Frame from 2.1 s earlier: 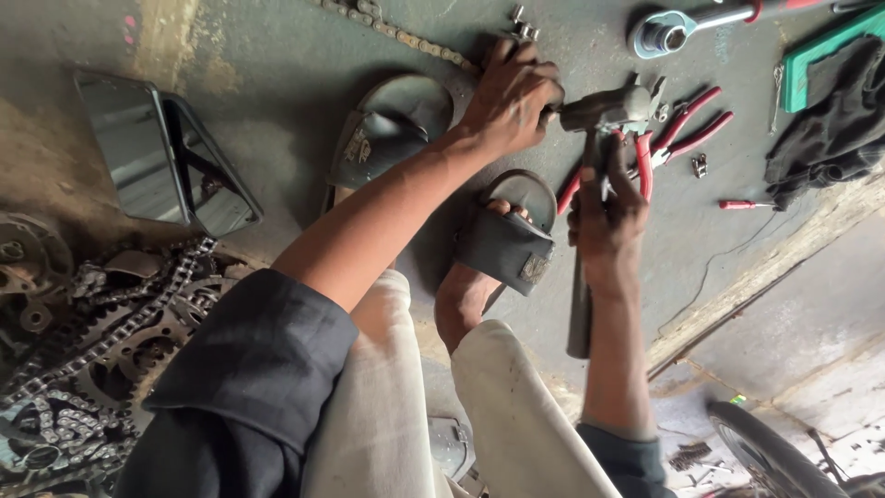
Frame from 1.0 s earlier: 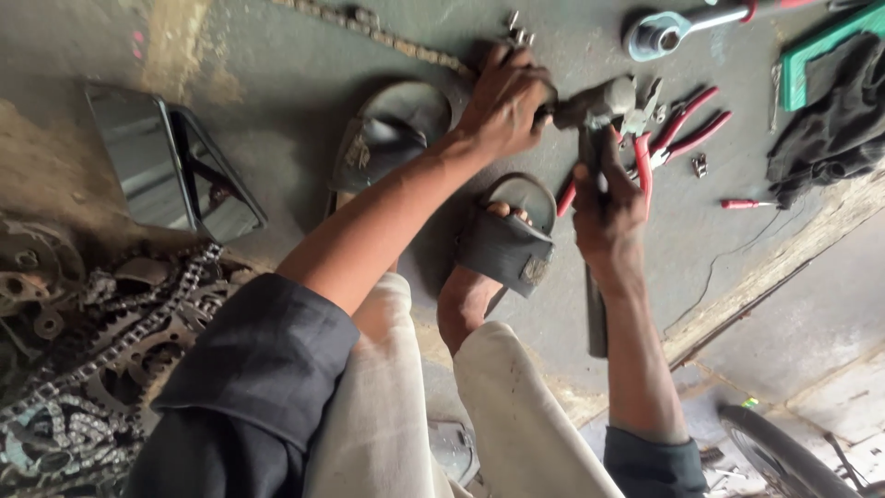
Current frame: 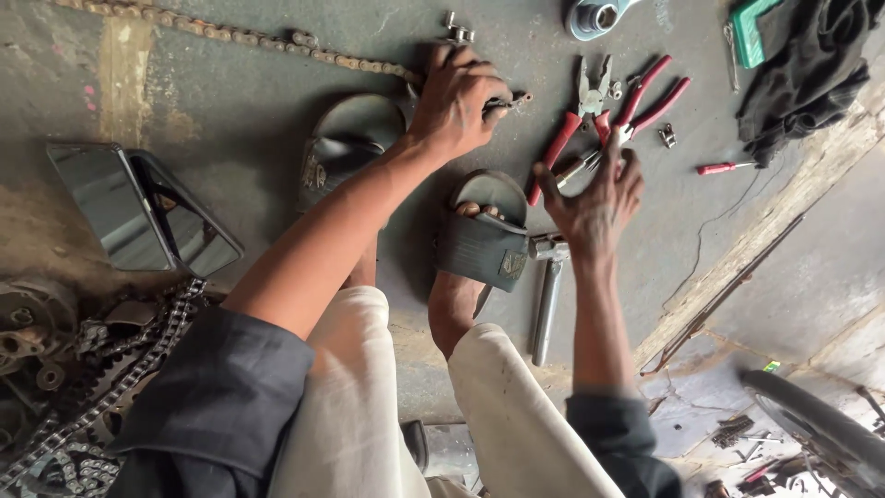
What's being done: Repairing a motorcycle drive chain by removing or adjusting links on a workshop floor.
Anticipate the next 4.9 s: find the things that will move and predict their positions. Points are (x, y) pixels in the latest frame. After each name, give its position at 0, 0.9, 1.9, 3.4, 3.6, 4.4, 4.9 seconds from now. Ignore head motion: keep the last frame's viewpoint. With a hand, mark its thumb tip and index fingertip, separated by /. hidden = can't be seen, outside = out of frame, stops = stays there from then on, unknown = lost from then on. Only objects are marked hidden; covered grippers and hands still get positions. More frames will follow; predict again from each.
red-handled combination pliers: (588, 119) (585, 141) (565, 156) (564, 151) (565, 151) (557, 150) (576, 196)
long rusty drive chain: (339, 59) (347, 56) (360, 57) stops
right hand: (543, 178)/(626, 133) (573, 165)/(579, 154) (572, 189)/(581, 131) (577, 162)/(605, 123) (579, 160)/(609, 119) (573, 160)/(595, 126) (568, 211)/(563, 202)

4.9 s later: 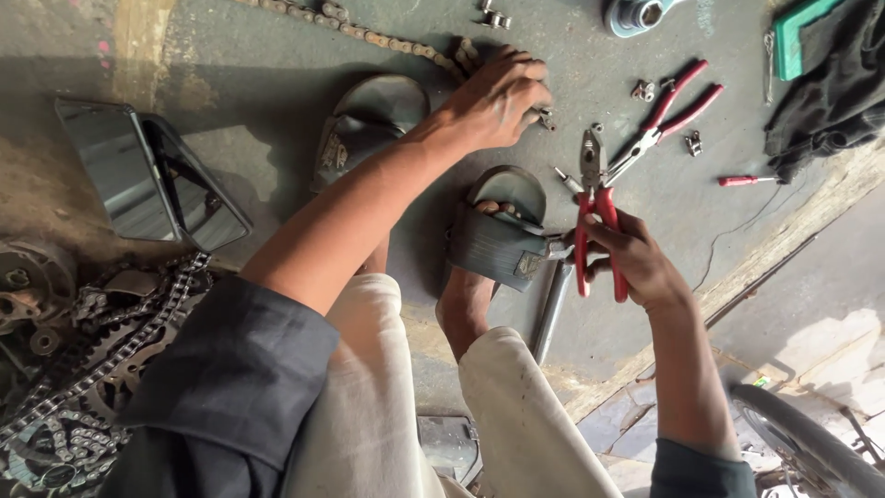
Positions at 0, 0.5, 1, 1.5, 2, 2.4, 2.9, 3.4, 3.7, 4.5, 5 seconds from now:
red-handled combination pliers: (596, 201) (560, 179) (556, 175) (560, 178) (546, 181) (538, 184) (551, 184) (560, 187) (558, 186) (566, 190) (568, 188)
long rusty drive chain: (383, 40) (378, 42) (375, 46) (379, 45) (378, 47) (377, 48) (319, 38) (324, 42) (328, 39) (368, 39) (376, 43)
left hand: (537, 116)/(544, 104) (539, 120)/(539, 105) (535, 116)/(538, 107) (528, 117)/(538, 119) (530, 114)/(520, 128) (542, 119)/(523, 132) (558, 86)/(555, 77) (581, 90)/(560, 79) (579, 99)/(564, 86) (572, 62)/(557, 81) (569, 92)/(547, 92)
right hand: (586, 215)/(580, 206) (579, 207)/(554, 200) (582, 195)/(556, 195) (589, 189)/(558, 198) (562, 199)/(546, 209) (551, 212)/(538, 204) (537, 235)/(539, 215) (539, 226)/(553, 182) (537, 226)/(548, 185) (554, 220)/(580, 177) (563, 203)/(588, 168)

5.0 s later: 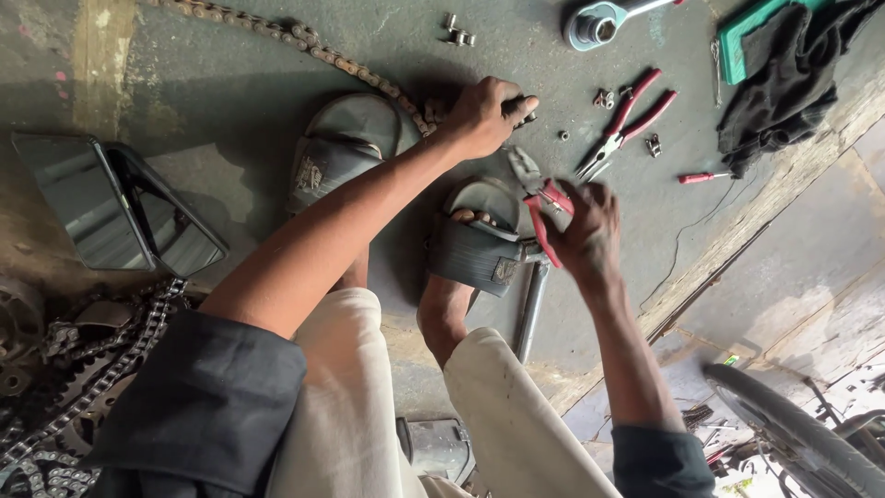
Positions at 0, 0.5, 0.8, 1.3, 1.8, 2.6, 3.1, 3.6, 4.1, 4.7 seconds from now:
red-handled combination pliers: (541, 196) (580, 185) stops
long rusty drive chain: (346, 65) (355, 61) (358, 59) (357, 46) stops
short piece of chain: hidden hidden (519, 90) (533, 105) (518, 91) (488, 84) (496, 83) (495, 89) (499, 90) (502, 88)
left hand: (536, 102)/(515, 103) (510, 136)/(513, 84) (469, 155)/(477, 86) (449, 75)/(465, 71) (482, 77)/(497, 61) (450, 66)/(461, 65) (468, 82)/(470, 72) (464, 86)/(465, 74) (479, 82)/(481, 65) (485, 84)/(491, 71)
right hand: (537, 209)/(559, 174) (519, 125)/(515, 107) (513, 105)/(515, 101) (517, 104)/(517, 88) (520, 98)/(522, 80) (448, 123)/(445, 110) (536, 160)/(542, 137) (544, 167)/(562, 149) (550, 126)/(572, 116) (517, 106)/(525, 95)

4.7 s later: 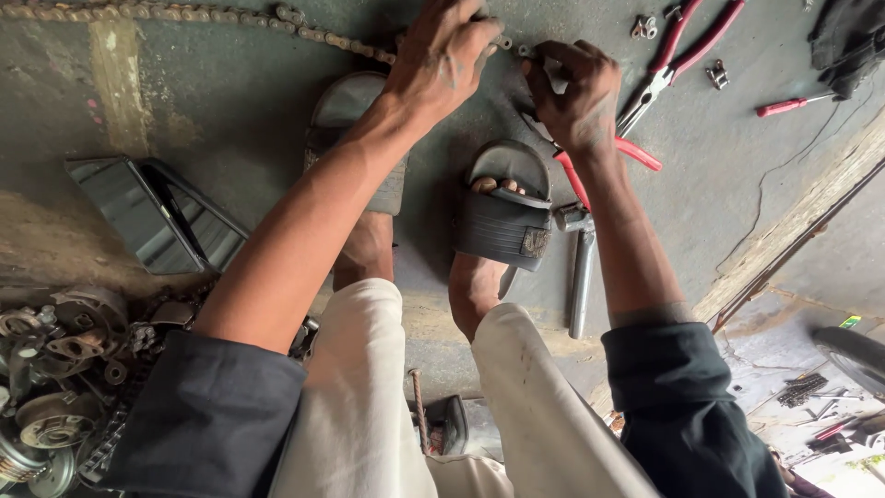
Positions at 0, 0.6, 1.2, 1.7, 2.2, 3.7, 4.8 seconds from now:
left hand: (489, 44)/(493, 28) (496, 44)/(493, 28) (492, 43)/(510, 25) (482, 52)/(507, 23) (490, 54)/(504, 38) (498, 36)/(519, 22) (498, 43)/(514, 24)

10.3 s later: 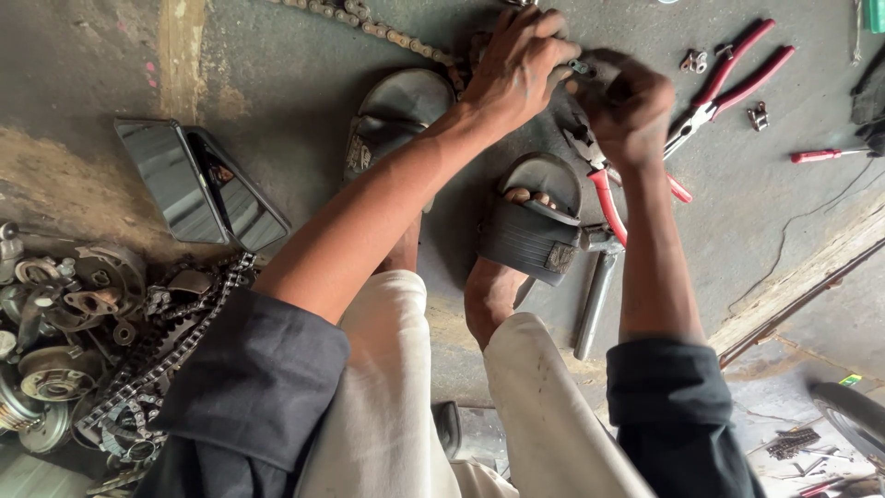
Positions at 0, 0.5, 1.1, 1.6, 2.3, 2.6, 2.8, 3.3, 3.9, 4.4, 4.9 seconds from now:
right hand: (579, 77)/(597, 52) (618, 89)/(634, 71) (603, 83)/(612, 70) (594, 68)/(626, 17) (597, 70)/(611, 32) (592, 69)/(609, 32) (593, 67)/(611, 29) (599, 67)/(619, 23) (600, 63)/(608, 30) (598, 63)/(606, 37) (592, 61)/(612, 15)

